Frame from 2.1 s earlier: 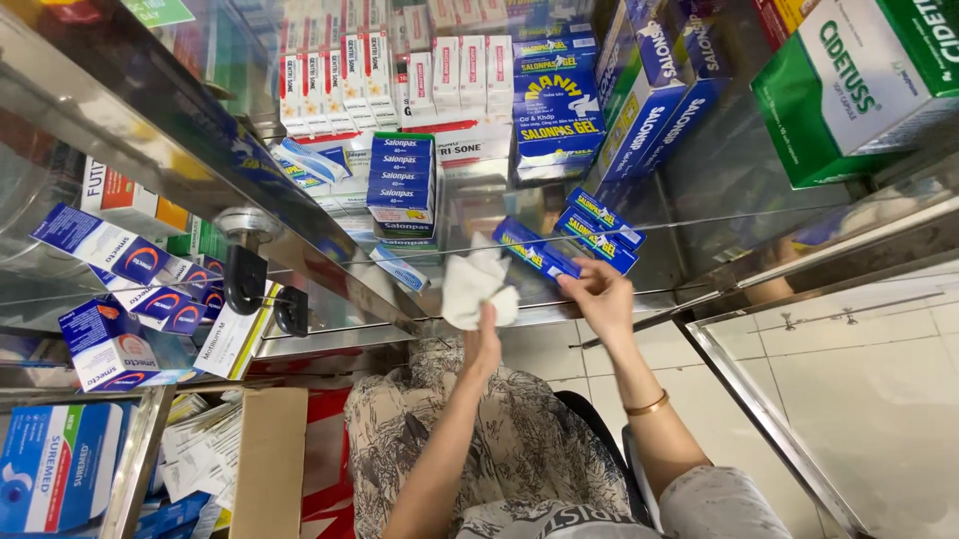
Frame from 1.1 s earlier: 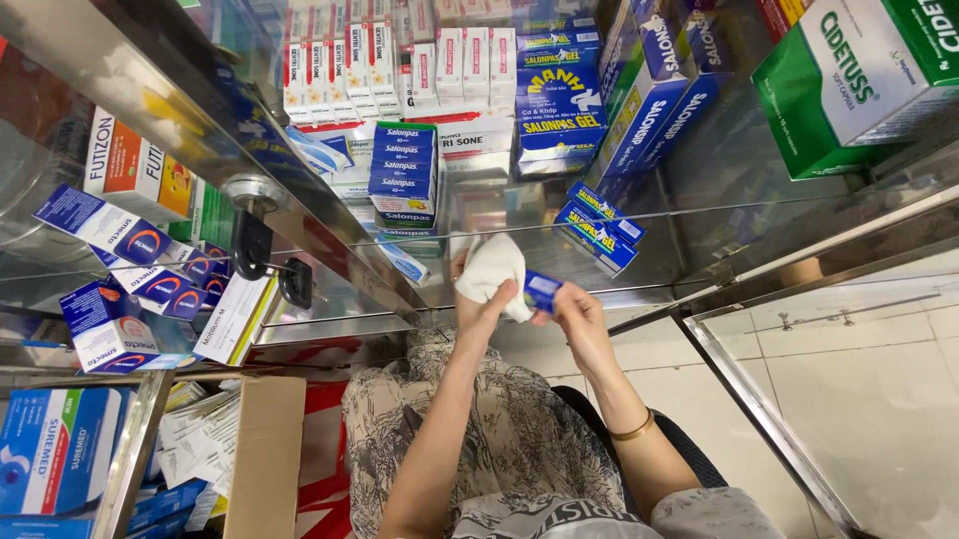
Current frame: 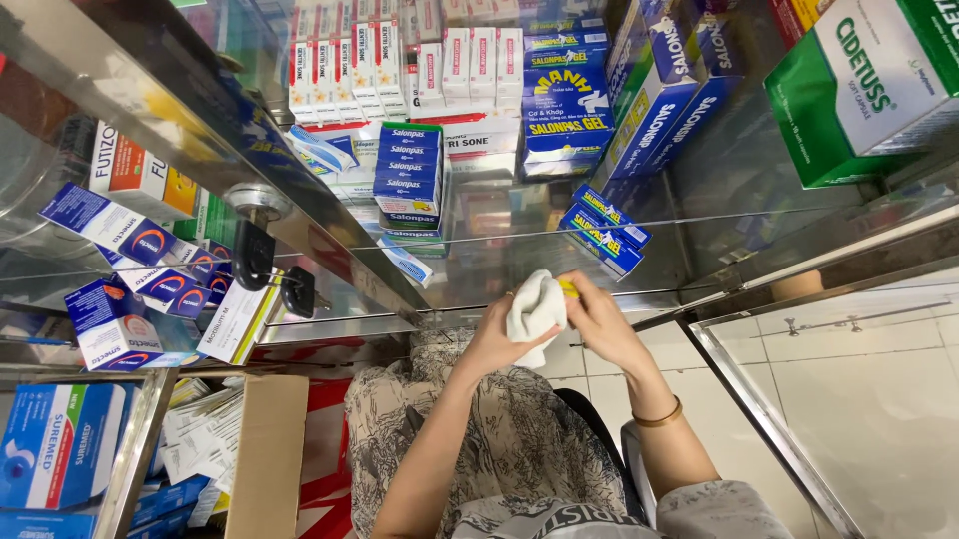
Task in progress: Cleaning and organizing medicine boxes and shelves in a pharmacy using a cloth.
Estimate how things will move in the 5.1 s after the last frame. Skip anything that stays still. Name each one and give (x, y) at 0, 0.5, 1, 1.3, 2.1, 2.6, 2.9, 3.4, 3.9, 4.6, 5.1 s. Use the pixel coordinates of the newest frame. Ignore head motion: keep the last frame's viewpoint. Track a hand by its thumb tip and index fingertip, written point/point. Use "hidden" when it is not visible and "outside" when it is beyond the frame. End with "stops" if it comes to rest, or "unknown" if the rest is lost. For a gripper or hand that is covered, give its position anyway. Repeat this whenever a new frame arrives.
white cloth: (535, 311) (534, 332) (511, 301) (485, 281) (504, 286) (503, 287) (503, 288) (485, 279) (507, 294) (486, 292) (496, 288)
blue Salonpas Gel box: (560, 292) (568, 308) (557, 293) (562, 262) (546, 82) (559, 77) stops
blue Salonpas Gel box: (613, 219) (613, 219) (613, 219) (613, 219) (613, 219) (613, 219) (596, 210) (617, 219) (486, 258) (503, 284) (504, 285)
left hand: (559, 331)/(547, 285) (552, 340)/(554, 310) (525, 315)/(515, 280) (498, 283)/(487, 264) (511, 294)/(499, 279) (513, 295)/(500, 277) (513, 294)/(502, 281) (498, 281)/(487, 267) (518, 295)/(459, 262) (506, 294)/(482, 268) (522, 306)/(523, 289)
right hand: (562, 297)/(555, 288) (563, 330)/(556, 305) (565, 314)/(568, 259) (579, 274)/(569, 246) (561, 71)/(560, 33) (565, 103)/(569, 68) (606, 226)/(620, 204) (637, 240)/(655, 235) (531, 309)/(539, 289) (525, 323)/(536, 297) (530, 319)/(539, 300)

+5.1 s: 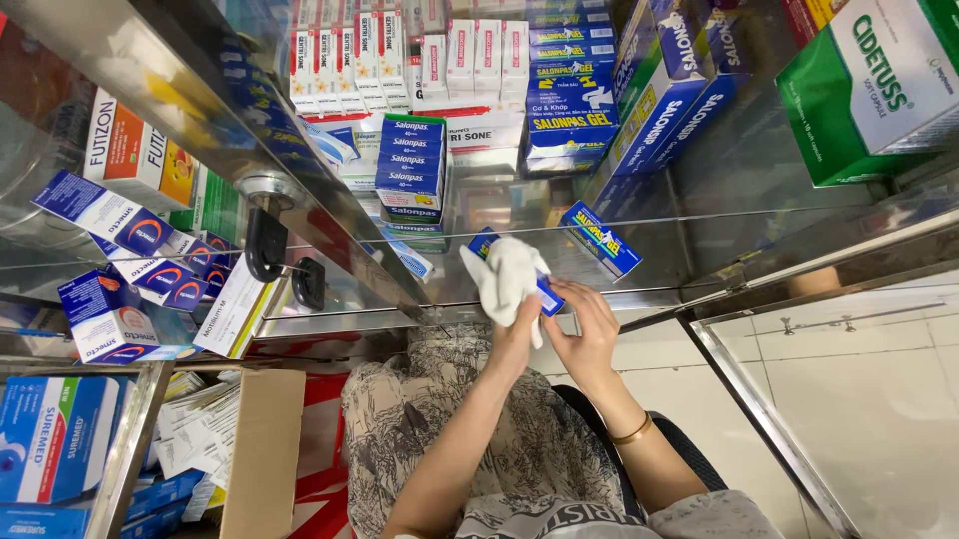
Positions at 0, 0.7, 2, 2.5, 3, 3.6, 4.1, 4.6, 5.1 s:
white cloth: (506, 279) (505, 267) (504, 269) (508, 266) (498, 268) (537, 295) (527, 284) (509, 283) (493, 273)
blue Salonpas Gel box: (518, 274) (550, 296) (555, 83) stops
blue Salonpas Gel box: (599, 241) (599, 241) (599, 241) (599, 241) (591, 238) (512, 249) (509, 258) (552, 294) (538, 298)
left hand: (533, 296)/(533, 279) (511, 265)/(489, 241) (506, 271)/(486, 266) (510, 268)/(486, 260) (502, 267)/(484, 264) (547, 283)/(544, 265) (549, 284)/(540, 265) (522, 275)/(514, 260) (519, 271)/(504, 258)
right hand: (544, 308)/(554, 289) (564, 319)/(575, 298) (586, 95)/(577, 75) (581, 122)/(596, 81) (601, 280)/(629, 256) (545, 307)/(559, 277) (549, 312)/(563, 285) (553, 315)/(564, 285) (552, 316)/(564, 295)

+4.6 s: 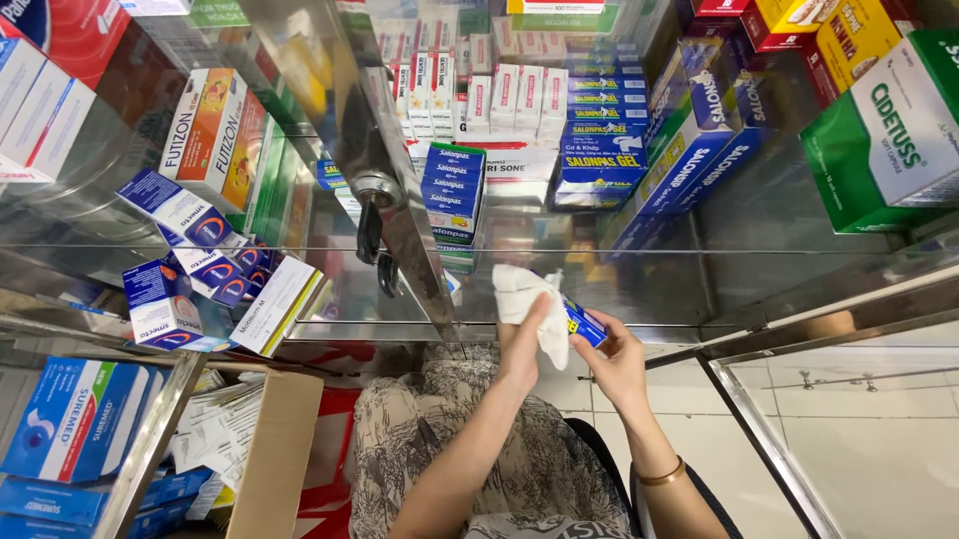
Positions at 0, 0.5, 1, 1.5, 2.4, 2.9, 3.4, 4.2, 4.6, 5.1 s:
white cloth: (530, 305) (515, 295) (524, 299) (489, 284) (500, 289) (507, 289) (521, 290) (512, 283) (486, 287) (509, 293)
blue Salonpas Gel box: (575, 317) (563, 320) (564, 320) (572, 234) (586, 126) (593, 139) stops
blue Salonpas Gel box: (330, 172) (330, 172) (330, 172) (330, 172) (330, 172) (330, 172) (343, 161) (476, 218) (568, 257) (535, 329)
left hand: (544, 299)/(536, 284) (541, 294)/(526, 281) (558, 304)/(533, 281) (502, 275)/(490, 270) (513, 279)/(496, 271) (518, 286)/(493, 264) (534, 294)/(512, 273) (526, 289)/(495, 260) (500, 286)/(488, 273) (533, 299)/(517, 278)
right hand: (570, 341)/(583, 312) (571, 340)/(584, 320) (568, 341)/(581, 316) (590, 252)/(590, 226) (598, 151)/(607, 125) (396, 198)/(401, 184) (352, 172)/(336, 143) (462, 160)/(462, 144) (598, 237)/(578, 223) (549, 320)/(543, 289)

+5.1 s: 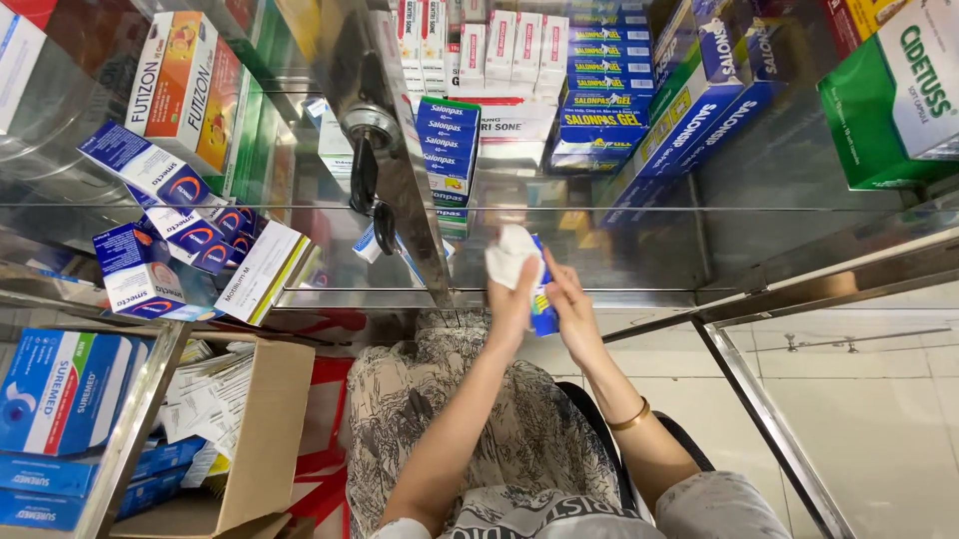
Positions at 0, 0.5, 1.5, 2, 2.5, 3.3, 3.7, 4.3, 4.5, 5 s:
white cloth: (511, 258) (510, 274) (504, 270) (496, 267) (499, 266) (502, 262) (523, 296) (508, 263) (509, 264) (498, 258)
blue Salonpas Gel box: (541, 292) (525, 256) (540, 292) (538, 280) (578, 127) (611, 103) stops
green Salonpas display carton: (447, 156) (447, 156) (447, 156) (447, 156) (447, 156) (447, 156) (447, 156) (446, 146) (453, 149) (487, 161)
small Salonpas patch box: (445, 165) (445, 165) (445, 165) (445, 165) (445, 165) (445, 165) (445, 165) (447, 163) (451, 168) (490, 180)
small Salonpas patch box: (447, 144) (447, 144) (447, 144) (447, 144) (447, 144) (447, 144) (447, 144) (445, 143) (450, 150) (496, 158)
small Salonpas patch boxes (pair): (448, 118) (448, 118) (448, 118) (448, 118) (448, 118) (448, 118) (448, 118) (444, 122) (449, 126) (498, 130)
left hand: (536, 263)/(519, 243) (536, 275)/(520, 254) (527, 263)/(477, 239) (511, 257)/(508, 254) (511, 255)/(494, 239) (516, 254)/(498, 239) (521, 267)/(510, 257) (518, 258)/(497, 242) (519, 259)/(498, 244) (512, 257)/(478, 229)
right hand: (553, 284)/(547, 253) (537, 299)/(558, 265) (548, 310)/(576, 281) (547, 296)/(553, 267) (605, 139)/(602, 118) (528, 160)/(535, 134) (441, 240)/(431, 228) (440, 184)/(445, 98) (449, 186)/(444, 104) (511, 201)/(502, 104)

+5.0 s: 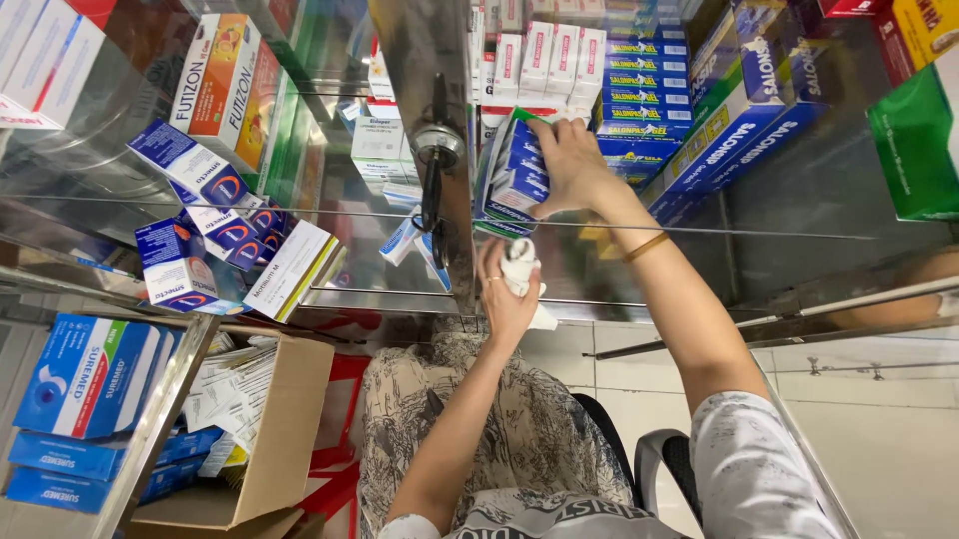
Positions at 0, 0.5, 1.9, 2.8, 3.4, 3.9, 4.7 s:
white cloth: (520, 273) (528, 267) (574, 302) (571, 304) (532, 317) (519, 317) (586, 264)
green Salonpas display carton: (517, 177) (549, 188) (624, 205) (709, 217) (720, 211) stops
small Salonpas patch box: (517, 195) (549, 216) (508, 224) (508, 224) (509, 223) (577, 276) (609, 288)
small Salonpas patch box: (524, 174) (549, 199) (511, 198) stops
small Salonpas patch boxes (pair): (527, 145) (547, 172) (511, 166) stops
left hand: (535, 272)/(501, 243) (529, 264)/(475, 212) (585, 312)/(578, 277) (584, 310)/(575, 280) (524, 313)/(508, 295) (490, 310)/(510, 301) (648, 309)/(616, 242)
right hand: (536, 216)/(532, 119) (564, 238)/(556, 152) (607, 242)/(633, 221) (680, 243)/(694, 240) (527, 241)/(540, 206) (607, 249)/(611, 238) (630, 300)/(631, 271)

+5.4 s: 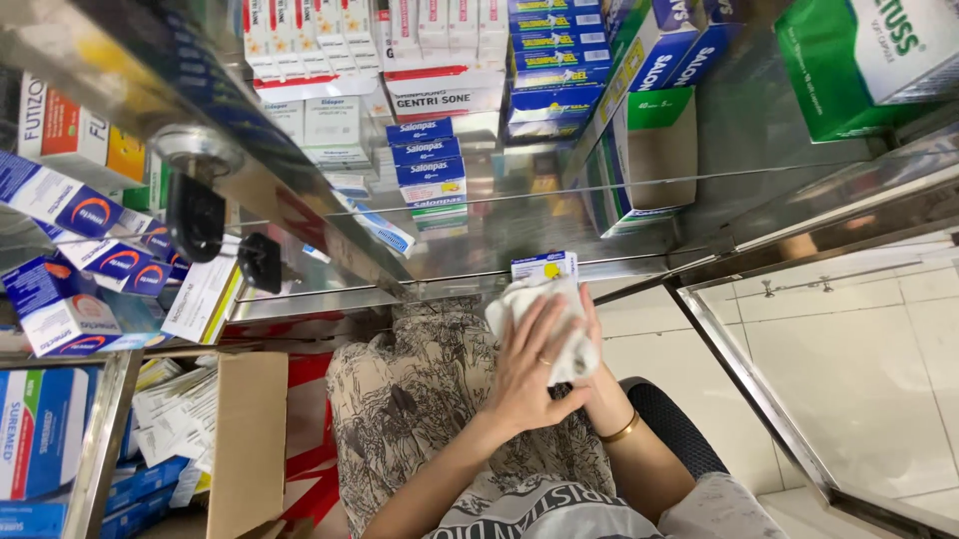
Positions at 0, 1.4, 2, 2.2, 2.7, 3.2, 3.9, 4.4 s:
white cloth: (545, 326) (537, 309) (552, 274) (541, 278) (516, 263) (515, 264) (490, 290) (462, 304)
small Salonpas patch box: (545, 279) (559, 297) (581, 244) (578, 241) (704, 141) (661, 117) stops
small Salonpas patch box: (432, 175) (432, 175) (432, 175) (432, 175) (432, 175) (432, 175) (432, 178) (490, 249)
left hand: (587, 375)/(565, 312) (572, 357)/(546, 273) (588, 288)/(563, 238) (562, 280)/(550, 257) (526, 261)/(512, 250) (525, 267)/(509, 249) (504, 286)/(495, 275) (485, 300)/(429, 268)
right hand: (583, 294)/(537, 284) (578, 289)/(572, 247) (597, 217)/(585, 198) (552, 277)/(561, 215) (645, 159)/(722, 125) (623, 116)/(677, 96) (446, 208)/(440, 155) (510, 251)/(518, 227)

